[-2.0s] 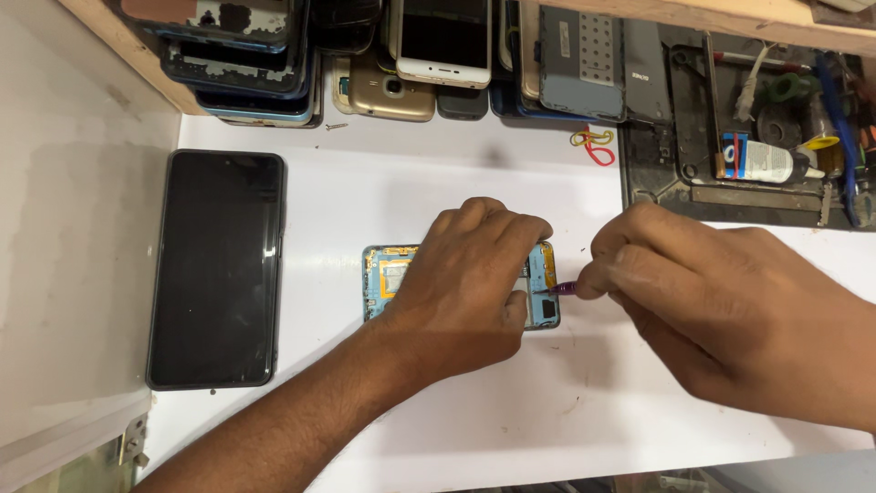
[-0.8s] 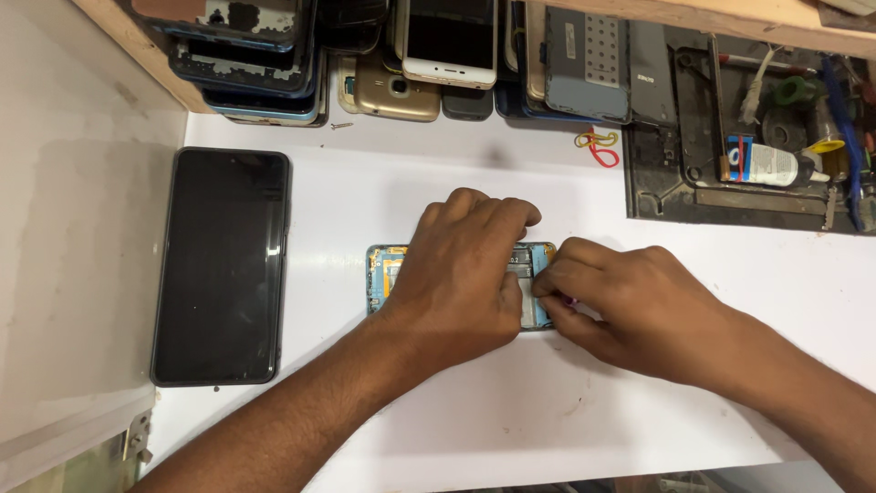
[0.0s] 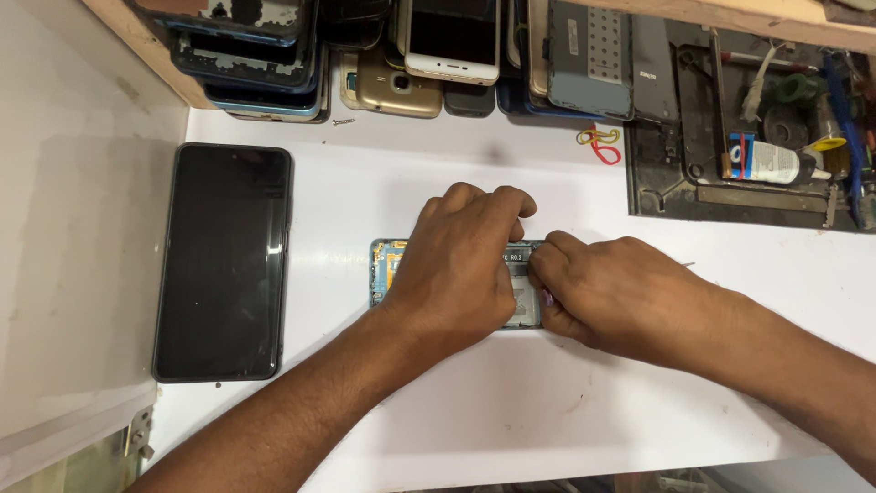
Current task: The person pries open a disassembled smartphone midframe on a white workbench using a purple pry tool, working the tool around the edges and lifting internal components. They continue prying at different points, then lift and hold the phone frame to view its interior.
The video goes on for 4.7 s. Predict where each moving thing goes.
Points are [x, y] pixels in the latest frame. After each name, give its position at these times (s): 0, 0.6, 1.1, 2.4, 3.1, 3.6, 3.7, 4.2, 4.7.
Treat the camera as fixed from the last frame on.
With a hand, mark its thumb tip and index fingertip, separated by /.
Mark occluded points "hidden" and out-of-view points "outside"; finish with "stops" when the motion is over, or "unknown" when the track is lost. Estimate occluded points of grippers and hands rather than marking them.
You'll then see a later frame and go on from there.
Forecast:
opened light blue smartphone: [467, 283] [466, 283] [466, 282] [455, 277] [486, 298] stops
purple precision screwdriver: [589, 288] [620, 315] [629, 283] [677, 213] [632, 244] [614, 238] [611, 240] [608, 244] [598, 222]
left hand: [484, 262]/[524, 222] [489, 265]/[524, 219] [494, 252]/[517, 203] [469, 260]/[506, 185] [470, 266]/[445, 256] [487, 263]/[510, 262] stops
right hand: [550, 305]/[550, 280] [582, 318]/[570, 295] [586, 284]/[579, 279] [687, 193]/[707, 179] [625, 244]/[645, 215] [598, 241]/[625, 208] [596, 242]/[621, 211] [588, 246]/[614, 217] [573, 246]/[633, 230]

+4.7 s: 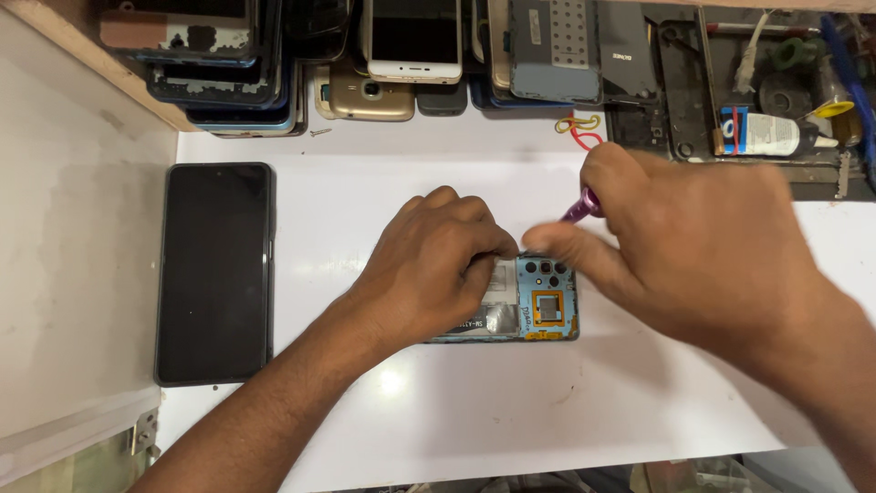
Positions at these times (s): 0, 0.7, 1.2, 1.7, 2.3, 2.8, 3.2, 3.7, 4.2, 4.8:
purple precision screwdriver: [580, 211] [569, 236] [553, 226] [564, 227] [565, 227] [559, 229] [566, 234] [563, 234] [558, 237] [557, 238]
left hand: [479, 261]/[502, 259] [479, 259]/[503, 259] [522, 257]/[549, 230] [489, 251]/[511, 234] [486, 252]/[506, 251] stops
right hand: [555, 236]/[618, 216] [556, 274]/[559, 215] [578, 230]/[566, 207] [583, 238]/[628, 210] [552, 258]/[563, 207] [595, 254]/[555, 239] [591, 245]/[632, 222] [564, 260]/[558, 210] [585, 252]/[557, 229] [586, 259]/[565, 233]

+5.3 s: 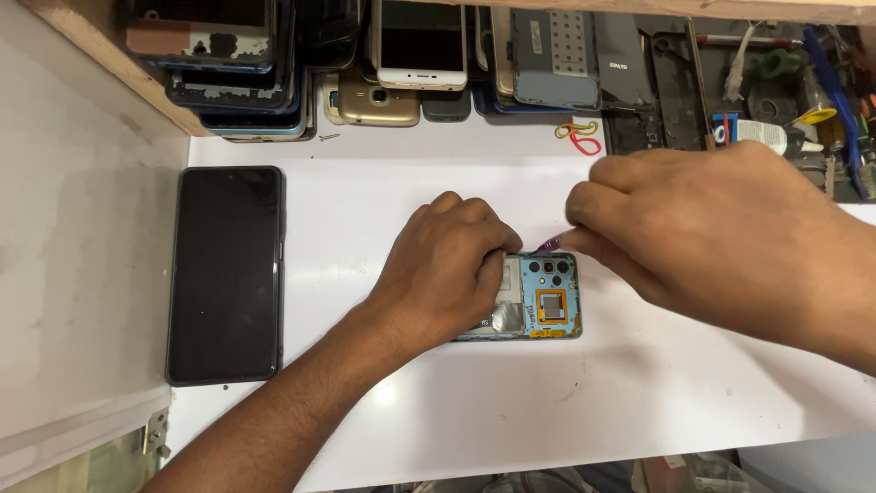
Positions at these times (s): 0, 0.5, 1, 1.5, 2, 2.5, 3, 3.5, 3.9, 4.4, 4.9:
purple precision screwdriver: [565, 237] [562, 237] [579, 226] [570, 234] [567, 230] hidden hidden hidden [702, 142] [761, 134] [734, 155]
left hand: [490, 255]/[508, 257] [490, 254]/[506, 257] [491, 253]/[507, 256] [489, 253]/[507, 254] [490, 256]/[506, 255] [492, 260]/[502, 244] [489, 262]/[506, 220] stops
right hand: [578, 256]/[598, 223] [567, 250]/[583, 214] [567, 252]/[579, 203] [580, 259]/[560, 213] [608, 249]/[554, 236] [573, 264]/[556, 243] [532, 267]/[537, 250] [537, 262]/[545, 238] [658, 156]/[670, 147] [713, 116]/[703, 122] [687, 129]/[710, 139]

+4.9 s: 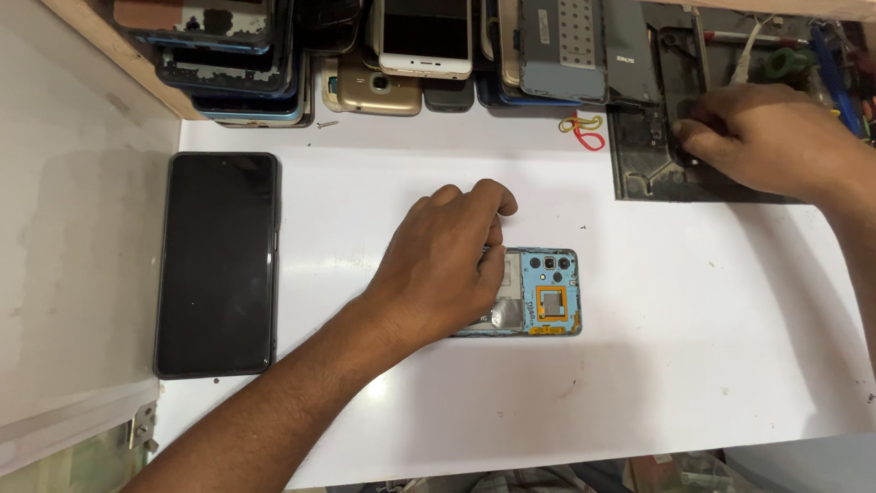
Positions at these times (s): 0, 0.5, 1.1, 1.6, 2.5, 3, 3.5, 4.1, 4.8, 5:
purple precision screwdriver: [736, 155] [696, 186] [610, 277] [633, 279] [622, 304] [634, 286] [614, 299] stops
left hand: [488, 255]/[506, 219] [488, 253]/[507, 218] [487, 241]/[499, 212] stops
right hand: [688, 127]/[710, 138] [730, 164]/[738, 144] [626, 276]/[624, 256] [653, 274]/[654, 255] [676, 340]/[633, 327] [642, 299]/[675, 273] [629, 320]/[625, 297] [637, 320]/[669, 302] [625, 336]/[632, 290] [626, 319]/[660, 304]

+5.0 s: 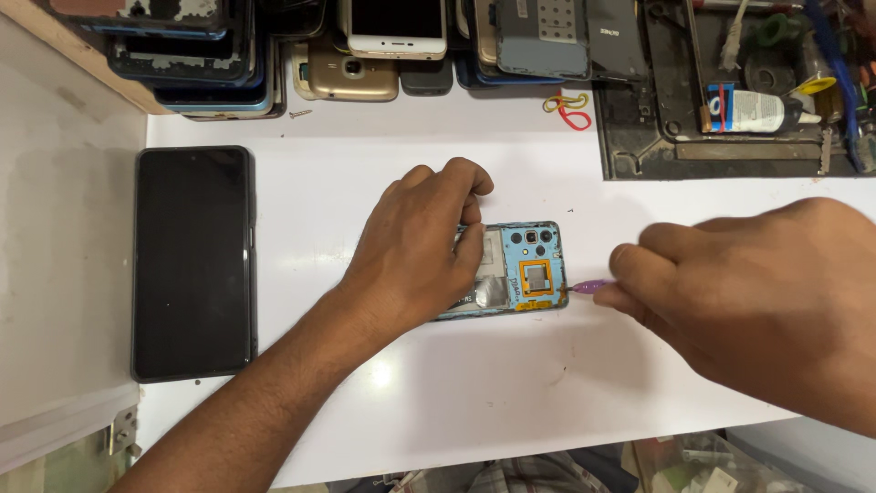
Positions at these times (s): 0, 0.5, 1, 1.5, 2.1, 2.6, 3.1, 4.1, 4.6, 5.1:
purple precision screwdriver: [612, 285] [617, 280] [602, 291] [615, 279] [616, 280] [619, 281] [600, 289] [619, 279] [650, 274] [581, 289]
right hand: [618, 303]/[653, 286] [610, 318]/[607, 251] [668, 317]/[617, 302] [635, 299]/[646, 275] [635, 295]/[662, 274] [612, 322]/[610, 255] [643, 314]/[600, 284] [629, 295]/[647, 267] [640, 318]/[641, 293] [559, 308]/[568, 283]

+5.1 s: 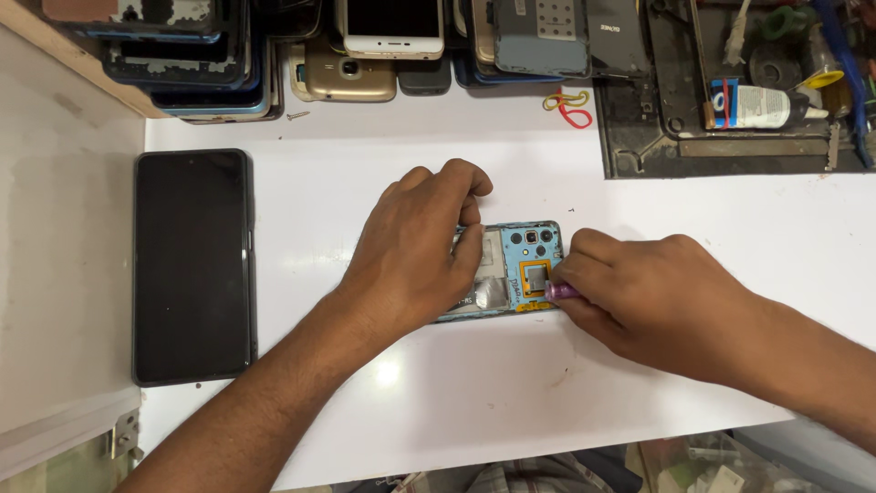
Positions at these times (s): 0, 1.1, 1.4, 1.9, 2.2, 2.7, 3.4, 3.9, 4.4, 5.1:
purple precision screwdriver: [582, 289] [584, 299] [585, 296] [601, 280] [582, 297] [587, 288] [729, 109] [716, 148] [653, 218] [620, 236]
left hand: [471, 228]/[479, 199] [470, 228]/[480, 200] [474, 227]/[482, 201] [474, 227]/[483, 202] [473, 227]/[483, 202] [476, 229]/[486, 201] [474, 227]/[484, 203] [473, 241]/[482, 224] [471, 240]/[485, 240] [472, 243]/[484, 240]
right hand: [560, 308]/[569, 283] [567, 320]/[578, 275] [563, 316]/[572, 280] [586, 300]/[572, 278] [577, 307]/[581, 288] [584, 300]/[591, 272] [694, 119]/[703, 93] [700, 137]/[686, 137] [632, 207]/[644, 201] [589, 241]/[609, 222]

